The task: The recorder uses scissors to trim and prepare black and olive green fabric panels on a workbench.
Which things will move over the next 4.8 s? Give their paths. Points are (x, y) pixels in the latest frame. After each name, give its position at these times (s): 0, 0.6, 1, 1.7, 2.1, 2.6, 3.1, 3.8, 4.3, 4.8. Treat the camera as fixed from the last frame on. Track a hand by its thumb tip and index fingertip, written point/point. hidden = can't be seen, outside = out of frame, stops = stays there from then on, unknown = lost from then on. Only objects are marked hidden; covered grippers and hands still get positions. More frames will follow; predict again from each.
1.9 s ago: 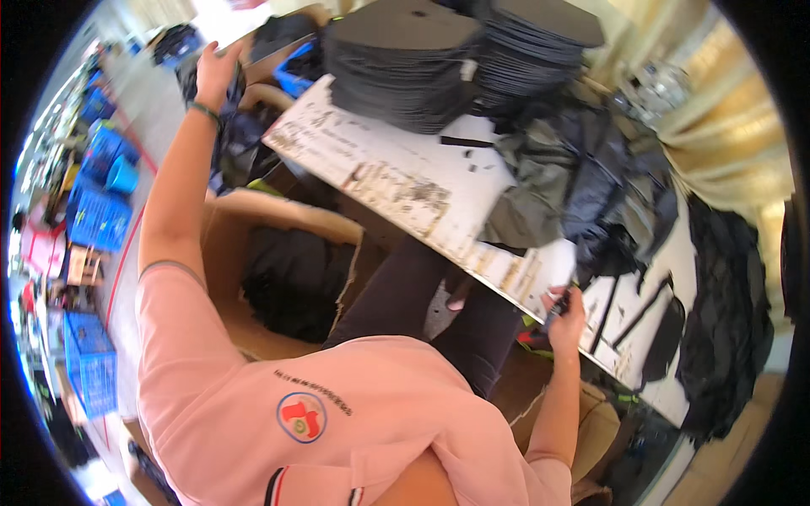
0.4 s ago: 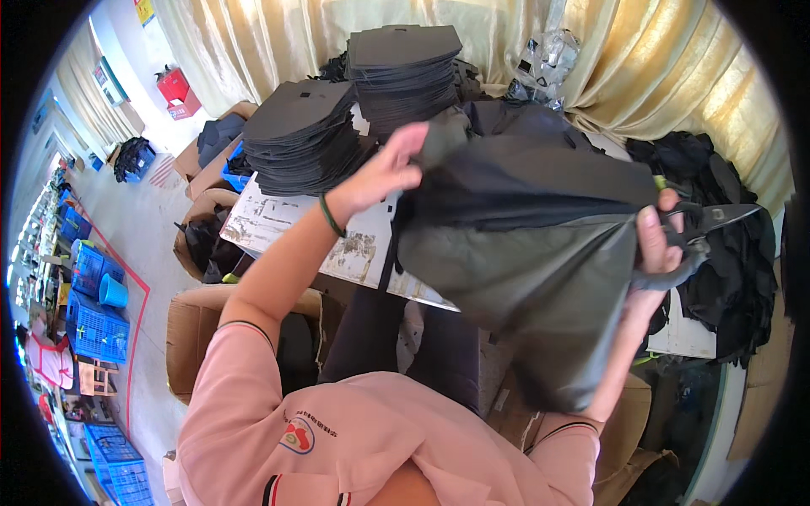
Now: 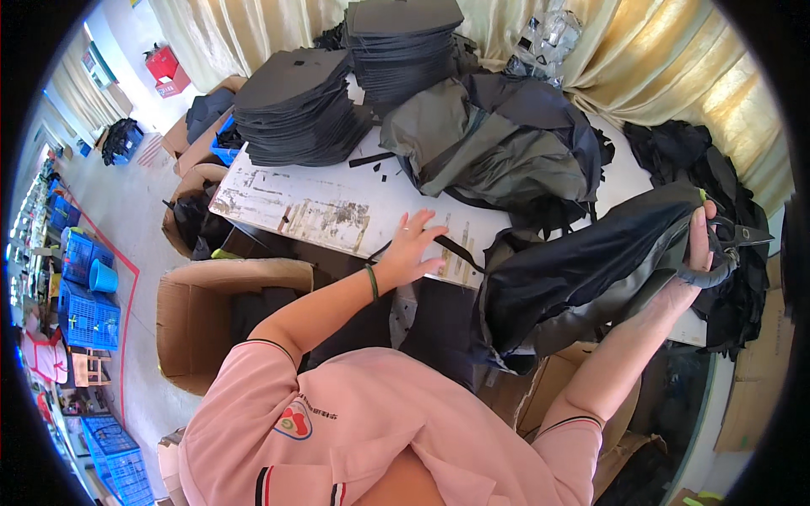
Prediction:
black-handled scissors: (729, 240) (751, 259) (718, 295) (539, 264) (479, 260) (493, 267) (495, 285) (501, 306) stops
black and olive fabric panel: (585, 272) (591, 245) (428, 252) (419, 261) (415, 263) (408, 272) stops
left hand: (439, 270)/(445, 235) (463, 302)/(470, 304) (256, 178)/(265, 175) (325, 247)/(328, 225) (329, 249)/(334, 241) (339, 230)/(336, 223) (458, 310)/(461, 302) stops
right hand: (696, 217)/(705, 203) (734, 217)/(736, 206) (688, 267)/(699, 271) (521, 271)/(529, 261) (476, 274)/(480, 255) (475, 287)/(485, 275) (479, 308)/(495, 290) (516, 333)/(526, 304) (530, 327)/(530, 305) (525, 328)/(528, 307)

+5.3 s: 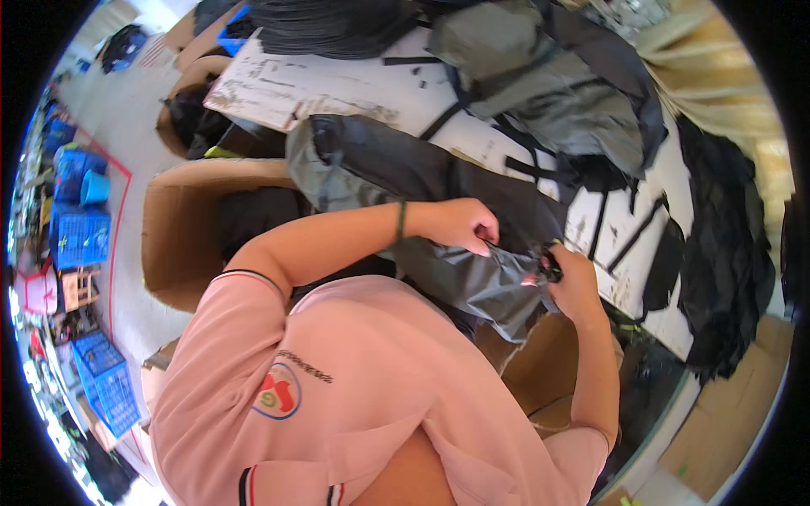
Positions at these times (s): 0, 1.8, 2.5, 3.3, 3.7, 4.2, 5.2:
black-handled scissors: (544, 263) (536, 233) (461, 211) (432, 205) (432, 207) (434, 210) (483, 212)
black and olive fabric panel: (430, 196) (435, 226) (412, 224) (408, 229) (407, 228) (409, 230) (416, 218)
left hand: (484, 258)/(489, 247) (360, 188)/(364, 173) (362, 205)/(375, 177) (369, 207)/(385, 178) (372, 208)/(388, 179) (372, 209)/(387, 180) (354, 181)/(358, 171)
right hand: (541, 283)/(551, 265) (527, 251)/(535, 243) (480, 240)/(492, 213) (453, 235)/(460, 208) (443, 237)/(462, 210) (452, 240)/(463, 214) (482, 230)/(492, 212)

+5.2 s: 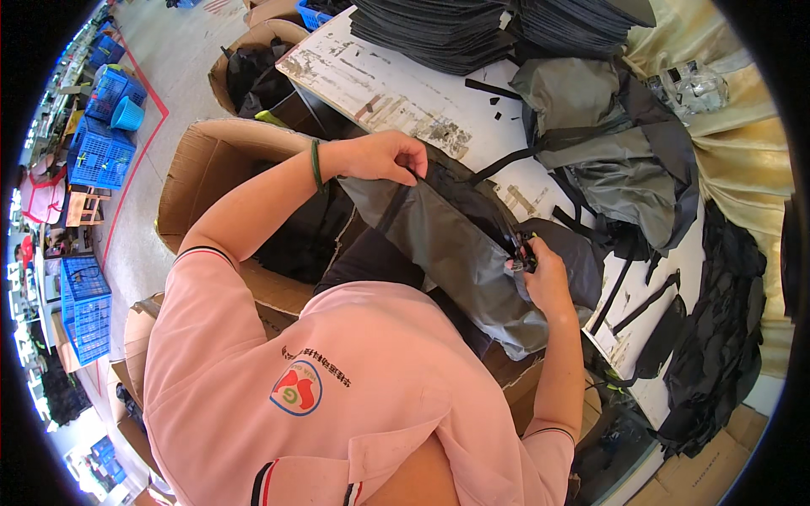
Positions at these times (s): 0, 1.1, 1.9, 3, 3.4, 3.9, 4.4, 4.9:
black-handled scissors: (521, 249) (476, 228) (472, 236) (471, 236) (509, 242) (523, 247) (574, 264) (534, 273)
black and olive fabric panel: (462, 240) (455, 247) (455, 247) (455, 249) (463, 245) (466, 239) (508, 187) (513, 197)
left hand: (414, 189)/(420, 180) (421, 217)/(427, 205) (423, 218)/(429, 207) (426, 223)/(433, 213) (424, 208)/(434, 201) (437, 181)/(447, 175) (552, 70)/(559, 61) (552, 70)/(559, 55)
right hand: (516, 265)/(530, 252) (469, 264)/(501, 237) (475, 262)/(499, 246) (476, 263)/(495, 245) (489, 256)/(512, 244) (522, 258)/(534, 249) (562, 270)/(582, 258) (523, 284)/(540, 270)

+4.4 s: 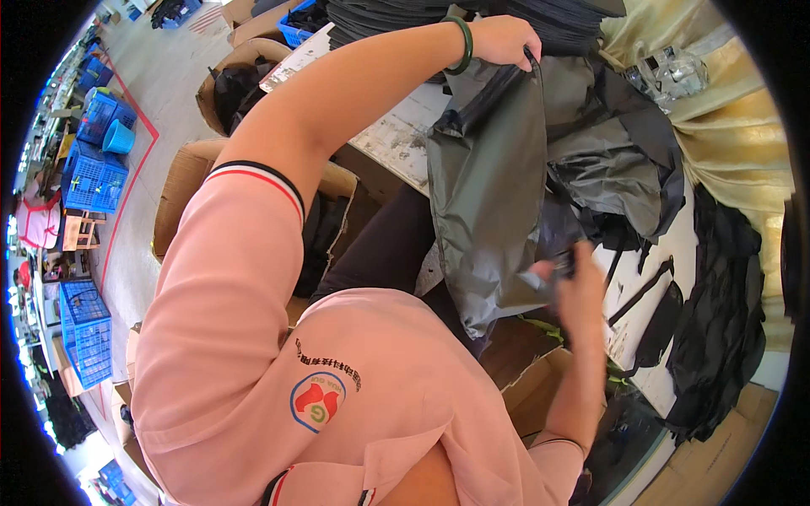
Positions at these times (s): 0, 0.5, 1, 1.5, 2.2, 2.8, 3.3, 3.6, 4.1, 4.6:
black-handled scissors: (563, 261) (524, 272) (552, 270) (548, 277) (545, 279) (556, 293) (574, 288) (593, 294) (605, 300) (603, 296)
black and olive fabric panel: (494, 190) (498, 199) (503, 192) (502, 193) (501, 187) (502, 193) (506, 190) (513, 195) (520, 191) (411, 138)
left hand: (530, 71)/(537, 62) (529, 71)/(535, 55) (449, 253)/(463, 244) (497, 260)/(499, 256) (504, 263)/(504, 258) (503, 265)/(502, 260) (448, 116)/(428, 99) (458, 109)/(448, 103) (446, 76)/(461, 84) (269, 13)/(288, 15)
right hand: (551, 267)/(570, 254) (515, 284)/(530, 269) (540, 278)/(555, 269) (539, 284)/(556, 276) (553, 309)/(573, 293) (548, 316)/(568, 302) (552, 295)/(565, 290) (578, 299)/(590, 296) (593, 308)/(604, 303) (579, 300)/(593, 300)

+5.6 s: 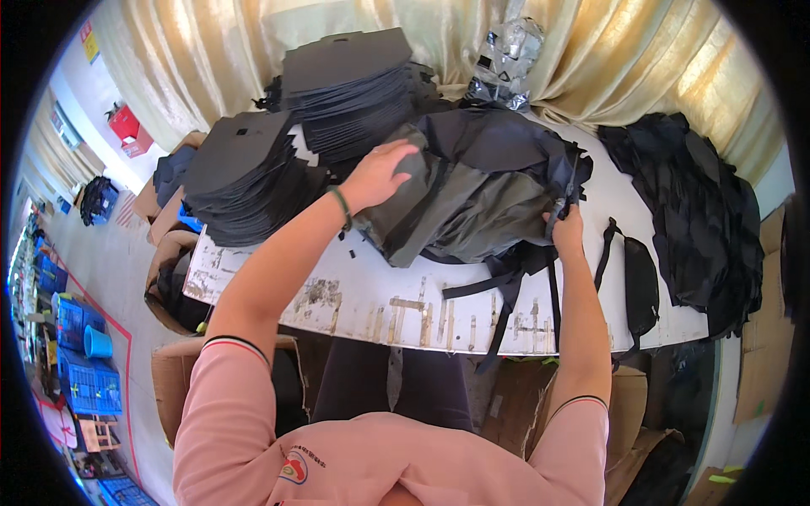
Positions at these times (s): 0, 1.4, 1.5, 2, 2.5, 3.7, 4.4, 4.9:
black-handled scissors: (566, 202) (558, 314) (550, 308) (413, 323) (426, 326) (524, 277) (487, 339) (484, 345)
black and olive fabric panel: (475, 190) (402, 360) (392, 364) (367, 378) (373, 384) (376, 318) (370, 302) (361, 303)
left hand: (409, 179)/(415, 156) (331, 312)/(330, 297) (341, 314)/(340, 301) (365, 329)/(369, 314) (368, 334)/(374, 323) (341, 221)/(340, 203) (430, 346)/(436, 340) (430, 346)/(436, 338)
right hand: (547, 215)/(564, 211) (542, 325)/(562, 319) (529, 324)/(551, 314) (425, 356)/(444, 324) (442, 352)/(452, 327) (524, 291)/(524, 268) (499, 355)/(503, 333) (505, 363)/(509, 341)

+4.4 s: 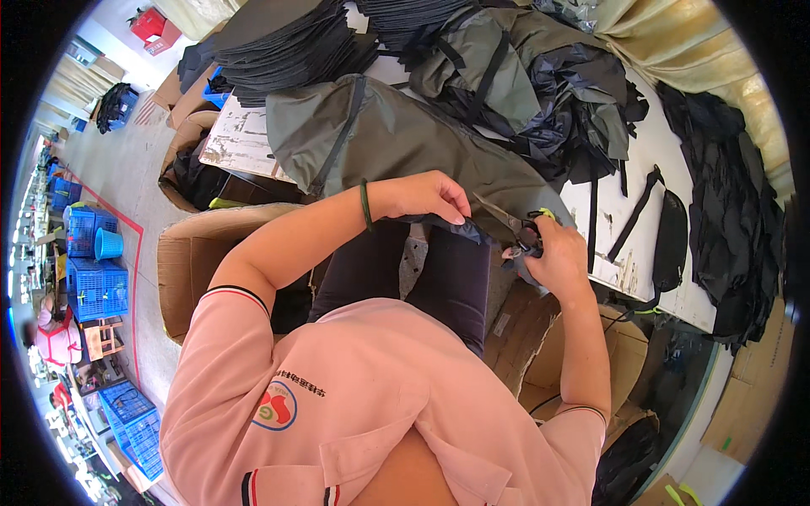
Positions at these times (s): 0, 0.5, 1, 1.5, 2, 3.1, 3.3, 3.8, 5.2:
black-handled scissors: (521, 233) (518, 238) (518, 243) (533, 239) (565, 182) (509, 175) (532, 161) (594, 187) (516, 182)
black and olive fabric panel: (411, 145) (405, 145) (407, 148) (406, 148) (145, 186) hidden hidden hidden hidden
black and olive fabric panel: (513, 82) (513, 82) (513, 82) (513, 82) (513, 82) (450, 184) (428, 193) (431, 219) (424, 232)
left hand: (461, 225)/(467, 221) (461, 224)/(468, 219) (460, 225)/(467, 220) (454, 217)/(457, 215) (100, 124)/(103, 121) (379, 172)/(377, 150) (340, 156)/(346, 140) (309, 161)/(305, 160) (394, 155)/(390, 140)
right hand: (530, 255)/(540, 230) (536, 264)/(546, 239) (534, 268)/(544, 248) (539, 261)/(551, 246) (546, 185)/(569, 186) (480, 209)/(494, 191) (519, 175)/(539, 162) (572, 193)/(587, 185) (505, 198)/(516, 183)

